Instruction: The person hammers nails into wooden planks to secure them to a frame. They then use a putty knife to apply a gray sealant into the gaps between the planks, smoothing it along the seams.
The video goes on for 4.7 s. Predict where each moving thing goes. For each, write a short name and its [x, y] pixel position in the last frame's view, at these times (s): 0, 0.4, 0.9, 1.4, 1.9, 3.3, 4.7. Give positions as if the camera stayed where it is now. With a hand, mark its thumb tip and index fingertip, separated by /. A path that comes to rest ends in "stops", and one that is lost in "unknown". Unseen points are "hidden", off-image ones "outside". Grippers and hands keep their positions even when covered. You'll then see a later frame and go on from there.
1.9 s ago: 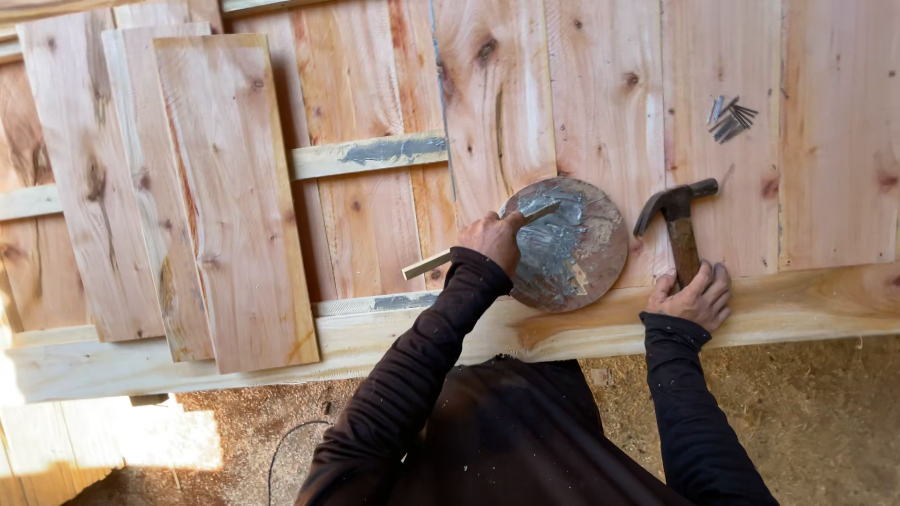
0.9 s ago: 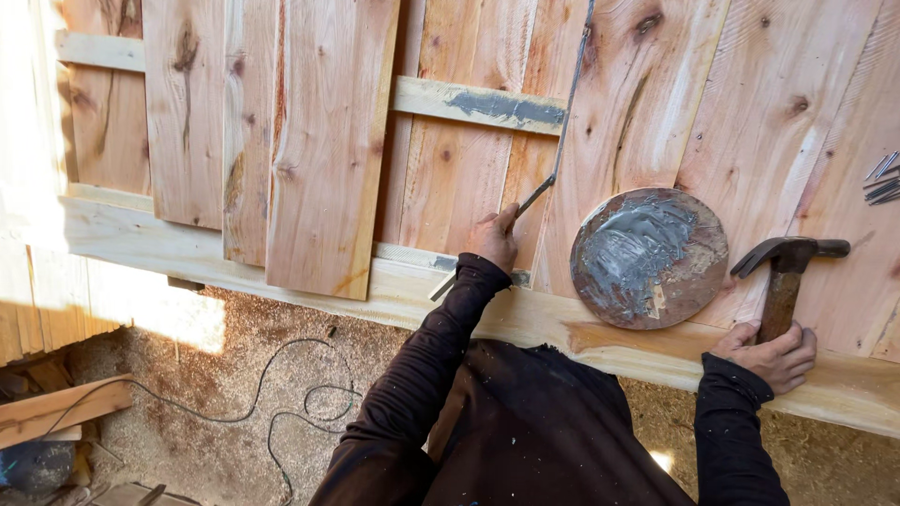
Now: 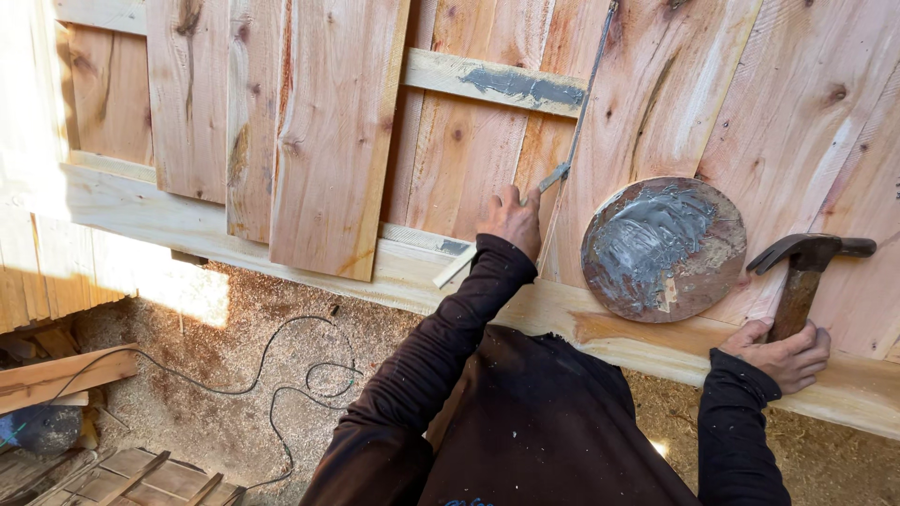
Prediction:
claw hammer with wooden handle: [800, 285] [803, 283] [804, 281] [801, 287] [803, 288] [802, 288] [781, 290]
thin wooden putty stick: [502, 225] [508, 261] [492, 254] [491, 253] [484, 249] [489, 245] [564, 259]
left hand: [528, 219]/[534, 193] [523, 266]/[527, 233] [505, 256]/[515, 223] [503, 253]/[520, 223] [496, 258]/[517, 229] [512, 233]/[515, 219] [591, 262]/[614, 248]

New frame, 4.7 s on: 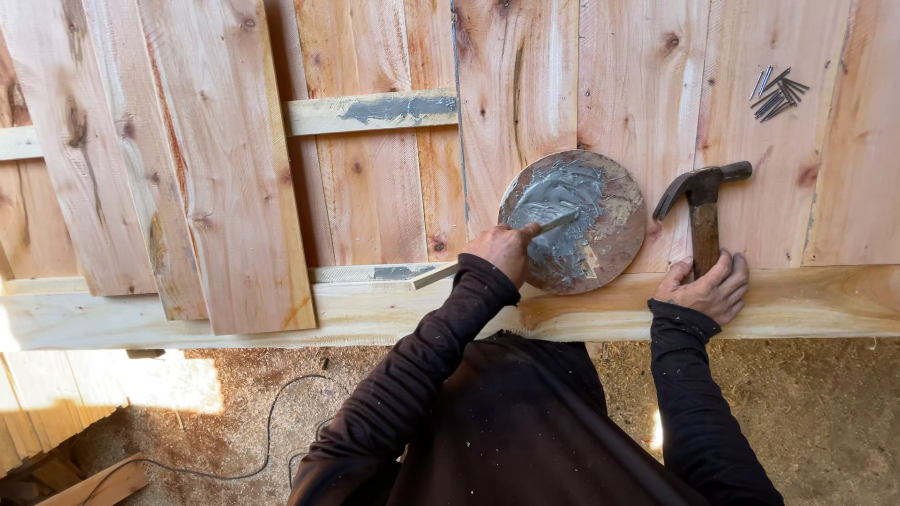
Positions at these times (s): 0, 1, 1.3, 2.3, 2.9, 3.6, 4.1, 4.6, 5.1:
thin wooden putty stick: [495, 250] [419, 294] [402, 301] [395, 307] [425, 246] [495, 233] [411, 298] [401, 306] [404, 298]
left hand: [519, 246]/[537, 227] [448, 282]/[451, 258] [432, 290]/[442, 264] [431, 299]/[443, 281] [453, 235]/[465, 222] [505, 234]/[524, 217] [440, 277]/[442, 260] [436, 292]/[446, 268] [443, 293]/[448, 263]

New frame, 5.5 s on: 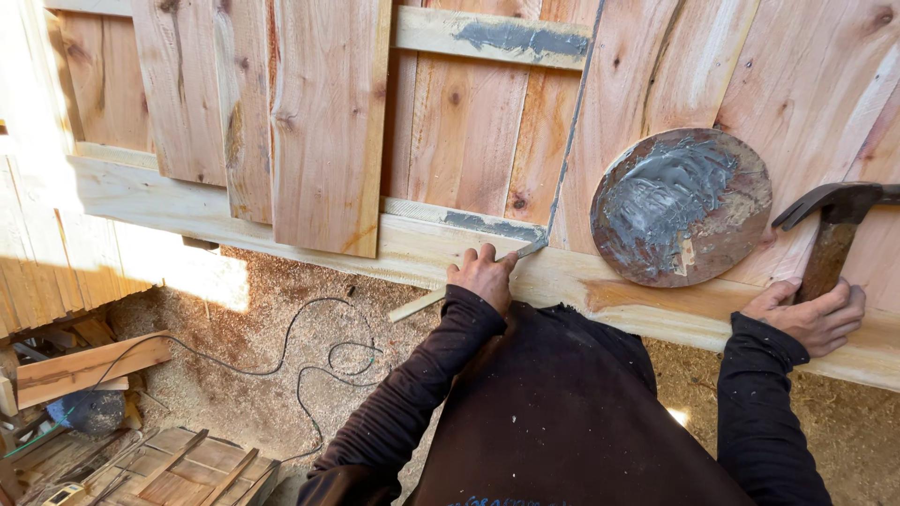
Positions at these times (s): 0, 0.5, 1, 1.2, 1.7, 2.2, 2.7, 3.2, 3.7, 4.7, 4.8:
claw hammer with wooden handle: [834, 242] [836, 241] [841, 252] [844, 247] [844, 262] stops
thin wooden putty stick: [468, 280] [513, 148] [568, 253] [601, 241] [697, 256] [727, 282] stops
wooden plank with red-streaked edge: [330, 87] [330, 87] [330, 87] [330, 87] [330, 87] [308, 55] [325, 59] [495, 29] [540, 45] [529, 59] [527, 56]
left hand: [497, 276]/[512, 252] [549, 150]/[563, 134] [585, 250]/[599, 226] [595, 249]/[622, 219] [694, 264]/[682, 235] [374, 136]/[276, 118] [337, 127]/[316, 141] [458, 96]/[448, 102] [496, 97]/[477, 93] [464, 96]/[440, 81] [438, 101]/[414, 82]
right hand: [791, 297]/[839, 286] [792, 294]/[841, 285] [786, 291]/[831, 288] [791, 279]/[831, 279] [669, 307]/[657, 300] [748, 285]/[772, 286] [428, 191]/[445, 161] [521, 272]/[556, 229] [546, 265]/[579, 233] [654, 281]/[673, 280] [767, 298]/[813, 296]

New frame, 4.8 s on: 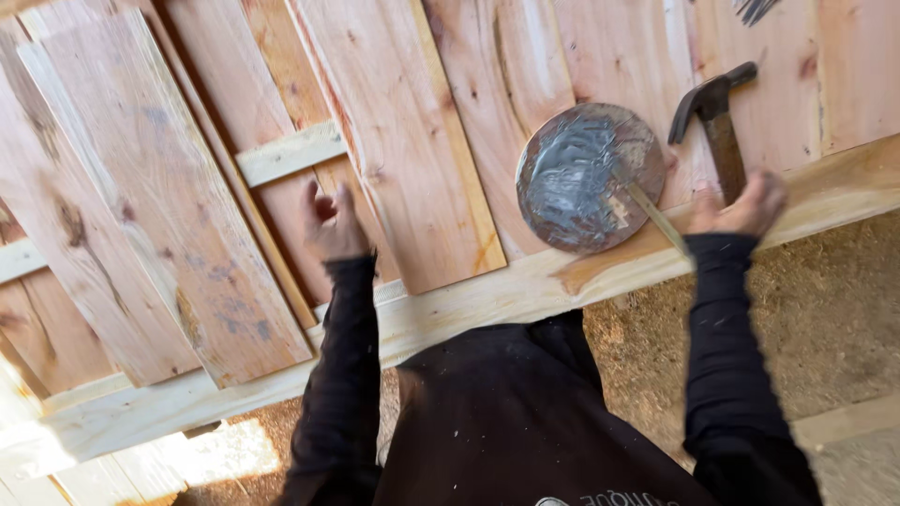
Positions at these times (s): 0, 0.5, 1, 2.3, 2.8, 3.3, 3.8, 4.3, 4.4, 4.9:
claw hammer with wooden handle: [724, 148] [793, 103] [398, 285] [432, 218] [360, 90] [285, 55] [253, 158] [224, 219] [256, 235] [302, 263]
wooden plank with red-streaked edge: [394, 124] [394, 124] [394, 124] [392, 107] [391, 93] [384, 79] [396, 69] [399, 67] [404, 73] [409, 88]
left hand: [346, 188]/[319, 183] [447, 271]/[440, 261] [438, 298]/[422, 297] [448, 243]/[431, 216] [392, 122]/[361, 74] [353, 105]/[312, 65] [326, 152]/[334, 157] [310, 214]/[316, 216] [334, 233]/[337, 234] [381, 264]/[382, 266]
right hand: [698, 197]/[729, 177] [750, 155]/[765, 157] [499, 270]/[522, 256] [479, 237]/[486, 219] [423, 152]/[432, 99] [398, 70]/[401, 14] [427, 74]/[421, 21] stops

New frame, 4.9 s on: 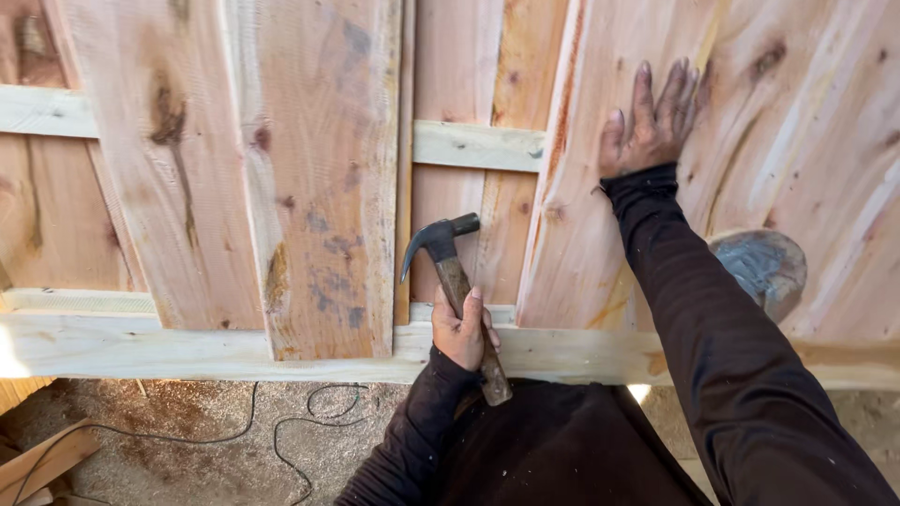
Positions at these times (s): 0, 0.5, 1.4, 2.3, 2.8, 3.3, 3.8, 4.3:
claw hammer with wooden handle: [456, 285] [427, 293] [433, 282] [461, 298] [512, 230] [517, 199] [480, 258] [543, 179]
steel nail: hidden hidden hidden [639, 93] [550, 112] [544, 121] hidden hidden
left hand: [489, 288]/[483, 286] [445, 317]/[422, 299] [452, 298]/[428, 293] [487, 308]/[469, 296] [534, 238]/[502, 220] [551, 209]/[515, 190] [543, 218]/[511, 209] [564, 213]/[528, 189]
right hand: [616, 116]/[645, 65] [654, 103]/[672, 69] [854, 146]/[876, 160] [648, 83]/[642, 80] [553, 103]/[551, 103] [552, 113]/[545, 109] [567, 102]/[552, 79] [566, 101]/[559, 76]

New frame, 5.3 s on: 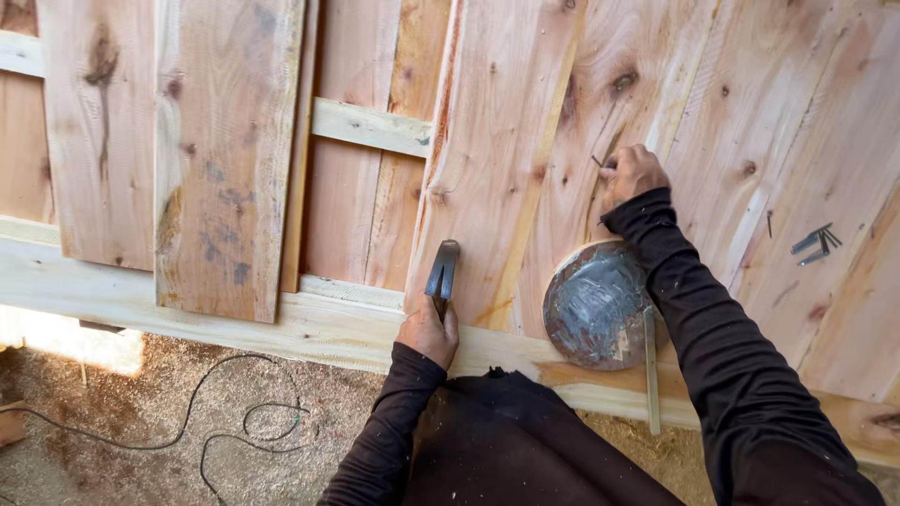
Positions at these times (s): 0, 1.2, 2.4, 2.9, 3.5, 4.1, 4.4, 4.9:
claw hammer with wooden handle: [442, 285] [490, 194] [511, 175] [487, 160] [516, 200] [421, 306] [407, 353] [367, 350]
steel nail: [598, 162] [536, 154] [550, 118] [548, 120] hidden hidden hidden hidden
steel nail: [769, 224] [769, 224] [769, 224] [769, 224] [769, 224] [769, 224] [753, 218] [419, 301]
left hand: [450, 311]/[434, 306] [510, 226]/[484, 197] [517, 185]/[479, 116] [504, 188]/[475, 148] [517, 229]/[503, 198] [431, 331]/[415, 307] [411, 377]/[399, 371] [381, 371]/[350, 327]
right hand: [608, 168]/[616, 165] [554, 151]/[544, 151] [563, 141]/[553, 120] [559, 142]/[549, 124] [554, 124]/[547, 106] [743, 215]/[769, 214] [735, 211]/[740, 202] [424, 290]/[427, 286]

